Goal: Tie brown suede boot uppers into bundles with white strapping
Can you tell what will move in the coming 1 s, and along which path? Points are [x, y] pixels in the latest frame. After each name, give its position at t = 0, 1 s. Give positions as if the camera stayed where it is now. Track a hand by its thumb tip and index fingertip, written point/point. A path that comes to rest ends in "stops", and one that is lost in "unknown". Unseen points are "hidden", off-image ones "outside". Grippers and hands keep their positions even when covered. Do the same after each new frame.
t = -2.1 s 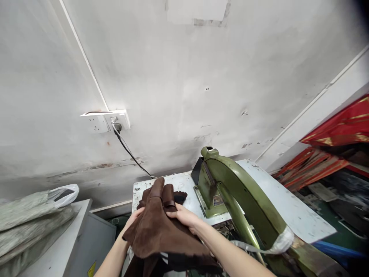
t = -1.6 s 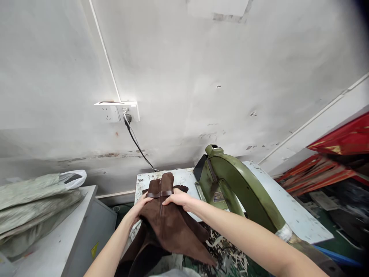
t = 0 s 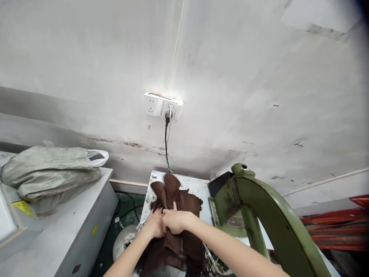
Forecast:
stack of brown suede boot uppers: [172, 227] [179, 222]
right hand: [172, 222]/[168, 227] [185, 210]/[183, 197]

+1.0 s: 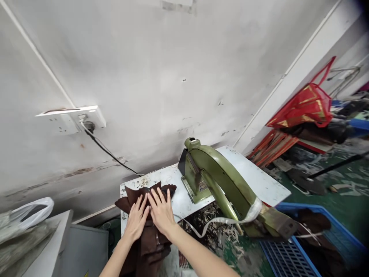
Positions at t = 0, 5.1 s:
right hand: [151, 210]/[146, 198] [145, 209]/[123, 229]

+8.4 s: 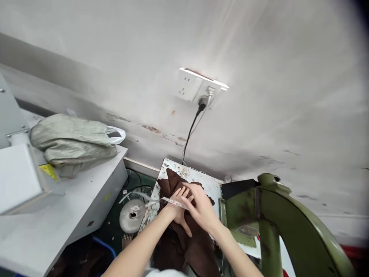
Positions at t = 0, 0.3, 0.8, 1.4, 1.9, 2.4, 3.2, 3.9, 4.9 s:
white strapping strip: [172, 202] [167, 196] [163, 186] [161, 195] [169, 202] [163, 202] [161, 201] [188, 213] outside
left hand: [191, 227]/[195, 193] [192, 228]/[191, 189] [195, 220]/[189, 197] [150, 208]/[149, 200] [177, 196]/[172, 203] [161, 198]/[158, 204] [165, 186]/[162, 191] [168, 197]/[163, 208] unknown
right hand: [181, 201]/[178, 187] [179, 207]/[178, 207] [174, 185]/[176, 193] [167, 198]/[166, 204] [164, 205]/[161, 205] [166, 207]/[165, 209] [165, 208]/[161, 206] [210, 204]/[209, 217] outside

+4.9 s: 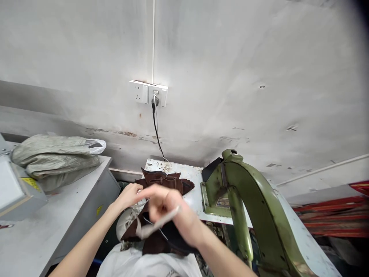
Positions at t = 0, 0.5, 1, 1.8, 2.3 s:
white strapping strip: [155, 225] [163, 211] [162, 207] [165, 200] [164, 201]

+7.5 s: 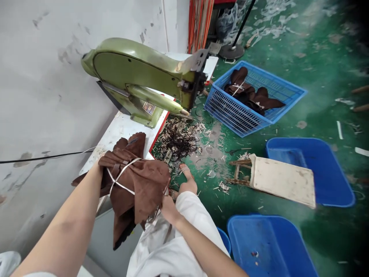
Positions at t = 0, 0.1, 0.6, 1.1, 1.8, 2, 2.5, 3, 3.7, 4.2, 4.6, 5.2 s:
stack of brown suede boot uppers: [131, 183] [130, 183] [124, 182] [118, 180] [117, 175] stops
white strapping strip: [115, 181] [114, 181] [115, 178] [115, 174] [114, 155] [125, 145] [119, 147] [101, 145] [104, 148] [116, 154] [120, 151] [119, 141]

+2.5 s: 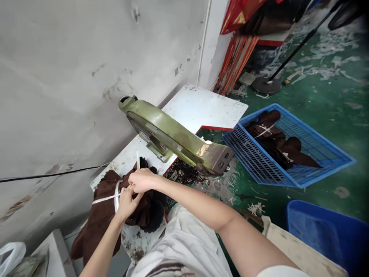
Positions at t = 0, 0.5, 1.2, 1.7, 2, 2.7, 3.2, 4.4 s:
white strapping strip: [128, 190] [114, 192] [115, 194] [124, 204] [127, 197] [130, 188] [131, 194] [143, 190]
right hand: [134, 186]/[134, 187] [128, 185]/[122, 183] [114, 177]/[112, 174] [130, 189]/[130, 189] [138, 192]/[130, 191] [133, 178]/[137, 183] [163, 172]/[165, 178] [165, 162]/[167, 171]

